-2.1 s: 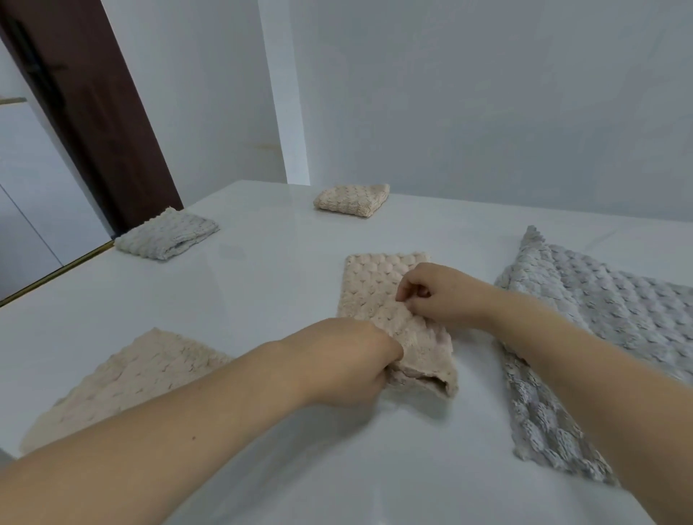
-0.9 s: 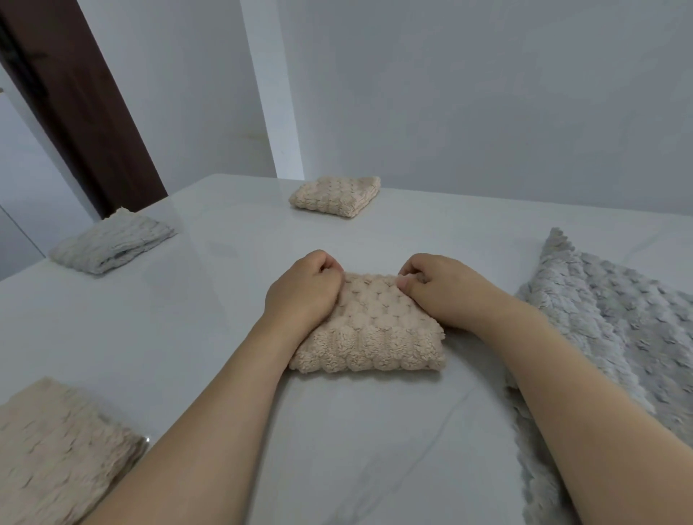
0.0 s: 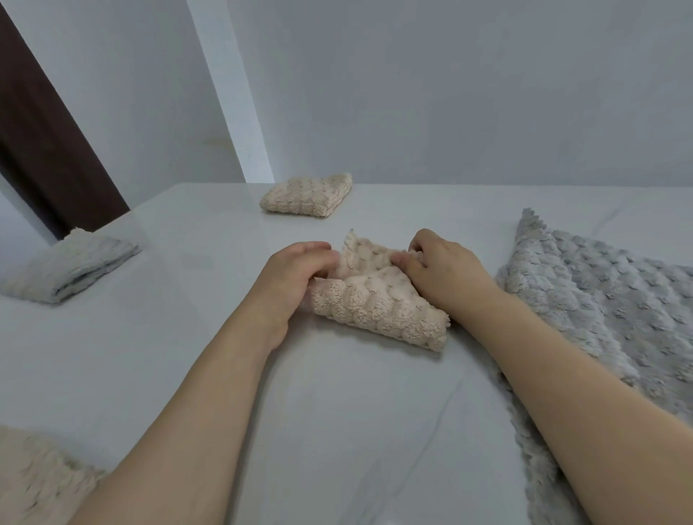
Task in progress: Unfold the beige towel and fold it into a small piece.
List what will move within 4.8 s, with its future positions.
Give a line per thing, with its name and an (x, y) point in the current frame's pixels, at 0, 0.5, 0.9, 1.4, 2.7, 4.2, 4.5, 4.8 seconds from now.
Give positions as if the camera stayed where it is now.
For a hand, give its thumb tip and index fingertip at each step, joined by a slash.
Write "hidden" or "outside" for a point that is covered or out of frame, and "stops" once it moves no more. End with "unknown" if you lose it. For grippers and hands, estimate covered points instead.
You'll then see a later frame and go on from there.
beige textured towel: (377, 294) (381, 295) (380, 296) (369, 296) (364, 275) (367, 279) (367, 292) (372, 293)
left hand: (339, 255)/(342, 256) (347, 285)/(340, 263) (339, 284)/(331, 262) (306, 283)/(301, 278) (379, 326)/(376, 314) (400, 331)/(385, 319) (385, 306)/(332, 262) (400, 317)/(330, 262)

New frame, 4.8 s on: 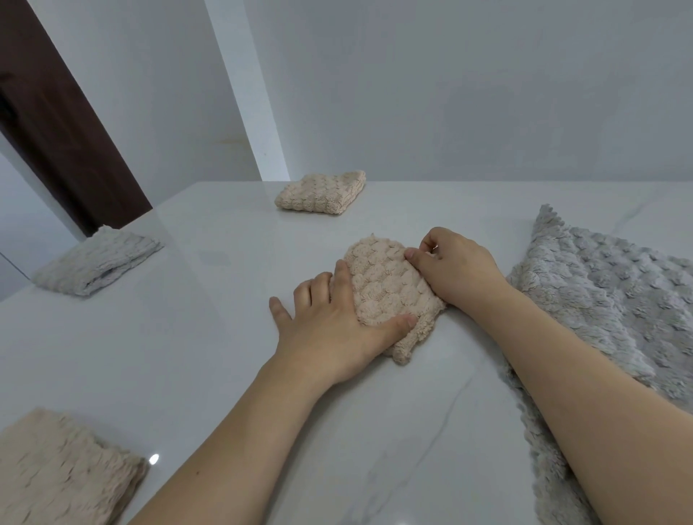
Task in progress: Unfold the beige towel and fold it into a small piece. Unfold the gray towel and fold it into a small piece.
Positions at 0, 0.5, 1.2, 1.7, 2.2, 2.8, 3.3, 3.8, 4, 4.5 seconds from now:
beige textured towel: (384, 290) (387, 281) (367, 267) (460, 184) (554, 201) (558, 200) stops
gray textured towel: (622, 305) (622, 305) (622, 305) (622, 305) (622, 305) (622, 305) (622, 305) outside outside (398, 347)
left hand: (412, 314)/(343, 259) (332, 244)/(339, 267) (314, 244)/(314, 254) (407, 167)/(409, 176) (525, 185)/(523, 167) (542, 185)/(524, 182) (518, 180)/(508, 186) (553, 276)/(556, 285) (479, 237)/(501, 228) (270, 243)/(267, 250)
right hand: (408, 245)/(422, 254) (403, 206)/(407, 207) (404, 224)/(392, 233) (505, 162)/(494, 148) (594, 188)/(573, 179) (601, 199)/(592, 195) (628, 187)/(615, 168) (562, 243)/(535, 241) (553, 160)/(583, 176) (414, 221)/(424, 234)

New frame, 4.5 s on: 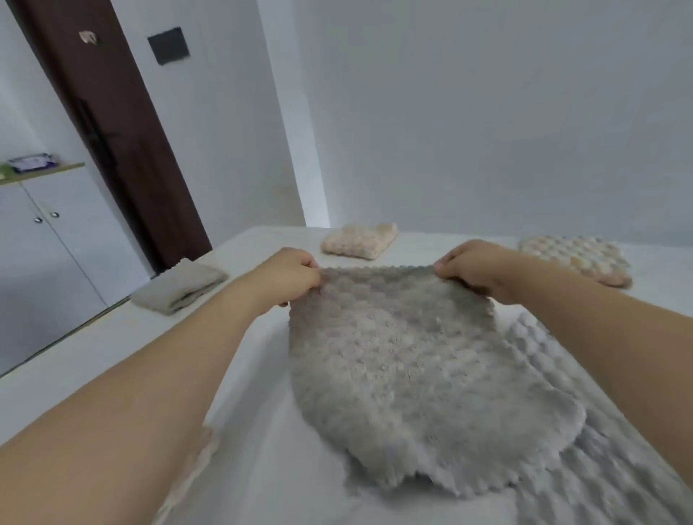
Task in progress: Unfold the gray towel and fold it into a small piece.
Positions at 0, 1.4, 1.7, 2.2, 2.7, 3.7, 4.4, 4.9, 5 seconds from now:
gray textured towel: (417, 373) (392, 359) (395, 362) (389, 355) (381, 354) (376, 350) (385, 358) (389, 357) (381, 357)
left hand: (319, 281)/(316, 287) (364, 285)/(362, 274) (365, 288)/(360, 271) (325, 282)/(314, 265) (333, 303)/(325, 283) (324, 353)/(314, 320) (364, 294)/(361, 275) (330, 291)/(320, 274) (352, 306)/(344, 287)
right hand: (435, 270)/(445, 281) (382, 285)/(386, 270) (386, 288)/(389, 269) (418, 277)/(426, 257) (410, 300)/(415, 279) (440, 336)/(449, 310) (392, 293)/(393, 274) (424, 284)/(431, 259) (391, 302)/(397, 277)

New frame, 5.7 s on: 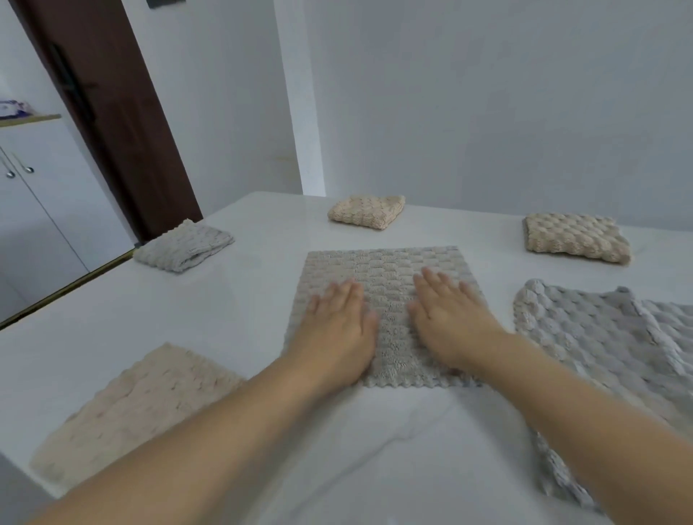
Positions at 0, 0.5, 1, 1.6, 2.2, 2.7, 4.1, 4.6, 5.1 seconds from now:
gray textured towel: (390, 312) (391, 313) (393, 332) (389, 301) (390, 300) (402, 294) stops
left hand: (370, 310)/(357, 281) (344, 355)/(343, 335) (326, 354)/(329, 371) (335, 268)/(331, 274) (335, 262)/(325, 269) (342, 253)/(346, 247) (364, 260)/(353, 239) (384, 285)/(375, 261) (369, 254)/(356, 230)
right hand: (411, 299)/(417, 270) (444, 348)/(441, 322) (487, 356)/(489, 363) (456, 258)/(457, 267) (446, 262)/(449, 271) (458, 247)/(458, 247) (421, 260)/(423, 237) (413, 277)/(413, 256) (427, 262)/(429, 241)

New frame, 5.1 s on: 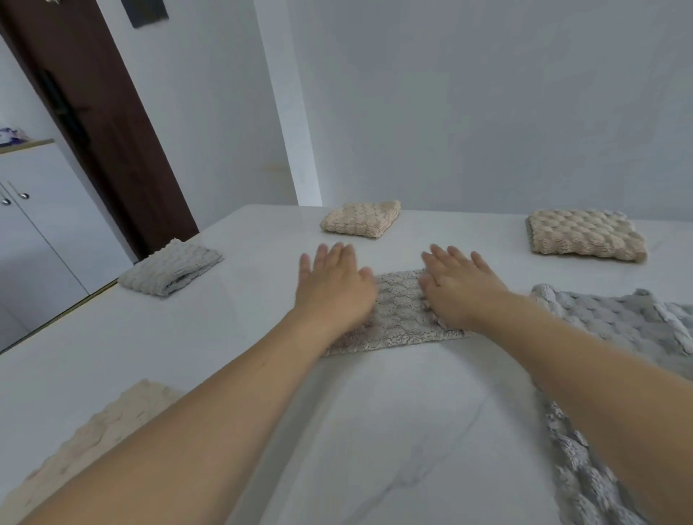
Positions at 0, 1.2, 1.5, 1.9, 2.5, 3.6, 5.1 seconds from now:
gray textured towel: (401, 308) (401, 308) (396, 302) (417, 319) (408, 329) (398, 343) (414, 328)
left hand: (361, 268)/(346, 242) (361, 337)/(347, 328) (379, 355)/(368, 350) (411, 403)/(426, 379) (388, 374)/(390, 396) (364, 293)/(363, 297) (389, 303)/(366, 324)
right hand: (424, 273)/(426, 249) (446, 281)/(450, 257) (432, 268)/(455, 247) (426, 254)/(445, 239) (435, 367)/(434, 367) (428, 304)/(415, 294) (419, 275)/(448, 303)

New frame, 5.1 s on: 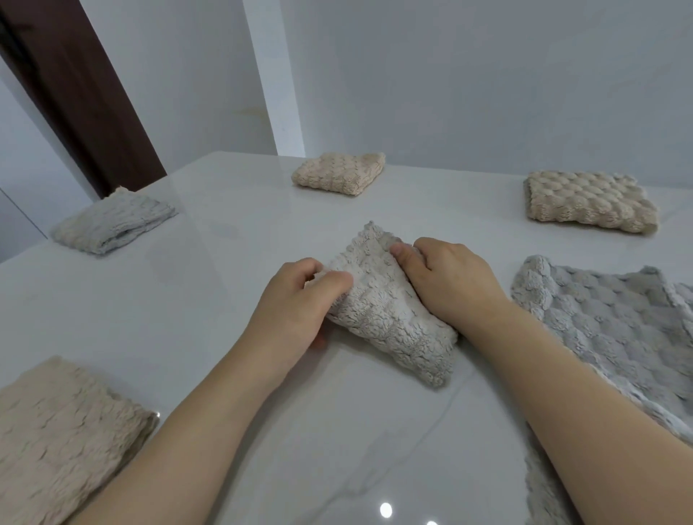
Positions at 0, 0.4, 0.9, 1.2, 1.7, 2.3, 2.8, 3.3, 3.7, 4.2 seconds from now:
gray textured towel: (384, 303) (393, 301) (389, 297) (387, 297) (386, 298) (386, 285) (370, 268) (374, 279) (373, 281) (368, 313)
left hand: (353, 274)/(327, 297) (353, 289)/(345, 291) (348, 272)/(317, 306) (356, 261)/(336, 300) (349, 267)/(341, 293) (450, 356)/(389, 342) (374, 342)/(381, 319) (398, 358)/(397, 330) (400, 344)/(395, 326) (311, 240)/(321, 275)
right hand: (395, 241)/(426, 275) (406, 228)/(431, 266) (405, 232)/(430, 266) (402, 235)/(430, 270) (401, 236)/(429, 272) (417, 249)/(414, 263) (410, 244)/(415, 256) (412, 245)/(415, 257) (411, 246)/(414, 258) (380, 248)/(374, 250)

